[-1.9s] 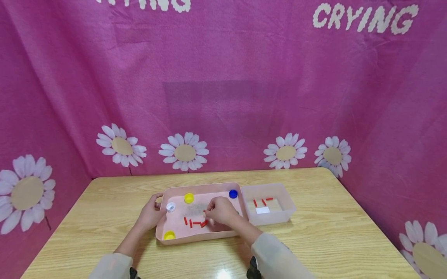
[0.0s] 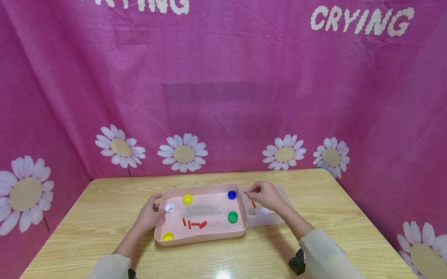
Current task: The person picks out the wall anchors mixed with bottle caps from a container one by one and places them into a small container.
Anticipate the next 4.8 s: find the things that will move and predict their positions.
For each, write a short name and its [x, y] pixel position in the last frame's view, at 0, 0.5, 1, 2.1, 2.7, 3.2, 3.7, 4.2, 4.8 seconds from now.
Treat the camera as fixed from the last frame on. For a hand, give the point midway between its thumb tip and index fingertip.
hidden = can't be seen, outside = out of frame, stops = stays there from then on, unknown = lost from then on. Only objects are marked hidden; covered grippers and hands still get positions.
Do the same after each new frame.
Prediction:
red wall anchor: [246, 193] [253, 198] [255, 199] [261, 203] stops
right hand: [250, 192] [257, 196] [259, 198] [259, 193] [250, 190] [242, 192] [234, 197] [226, 200] [216, 208]

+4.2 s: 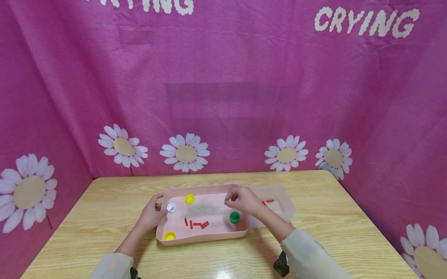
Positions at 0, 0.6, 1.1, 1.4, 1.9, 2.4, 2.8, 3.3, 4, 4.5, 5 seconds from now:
red wall anchor: [205, 226] [205, 226] [205, 226] [204, 226] [204, 226] [204, 225] [204, 223] [208, 213] [223, 202] [231, 197] [241, 195]
right hand: [228, 200] [218, 209] [211, 218] [210, 221] [210, 222] [208, 223] [209, 220] [215, 212] [228, 201] [236, 196] [246, 195]

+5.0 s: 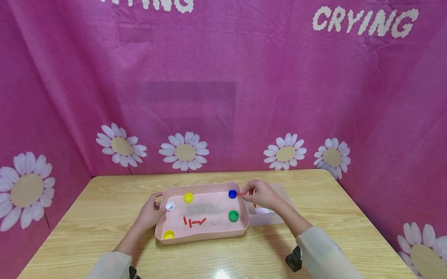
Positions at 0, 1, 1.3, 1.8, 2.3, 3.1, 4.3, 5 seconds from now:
red wall anchor: [240, 194] [254, 197] [256, 198] [258, 203] [261, 208] [260, 212] stops
right hand: [245, 194] [258, 197] [261, 198] [263, 201] [262, 201] [256, 193] [234, 194] [217, 204]

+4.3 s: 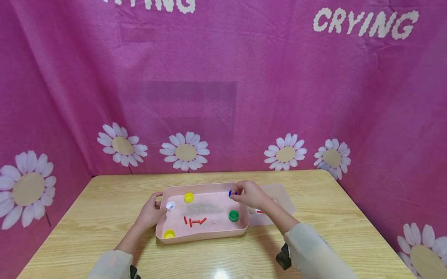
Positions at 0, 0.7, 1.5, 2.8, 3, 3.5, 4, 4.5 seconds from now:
red wall anchor: [203, 221] [203, 221] [202, 222] [203, 221] [205, 219] [211, 213] [220, 206] [230, 200]
right hand: [234, 194] [217, 203] [206, 217] [208, 217] [211, 216] [216, 211] [224, 205] [234, 198]

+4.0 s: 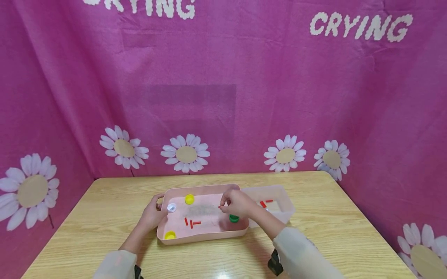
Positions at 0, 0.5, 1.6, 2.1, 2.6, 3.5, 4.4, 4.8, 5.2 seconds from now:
red wall anchor: [221, 207] [231, 201] [253, 199] [258, 200] [259, 201] [261, 206] stops
right hand: [225, 205] [234, 199] [255, 197] [261, 198] [261, 199] [262, 195] [253, 191] [247, 190] [240, 190]

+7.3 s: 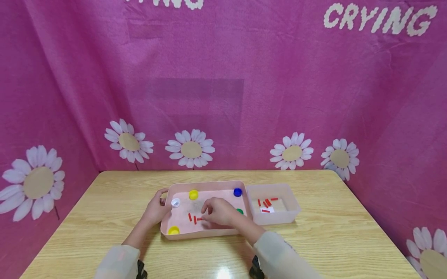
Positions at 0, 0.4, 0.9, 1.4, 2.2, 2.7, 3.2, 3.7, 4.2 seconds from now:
red wall anchor: [200, 219] [200, 219] [199, 219] [202, 217] [205, 213] [211, 211] [218, 208] [225, 203] [234, 198]
right hand: [207, 213] [204, 216] [204, 217] [205, 214] [209, 210] [215, 208] [222, 205] [229, 202] [237, 197]

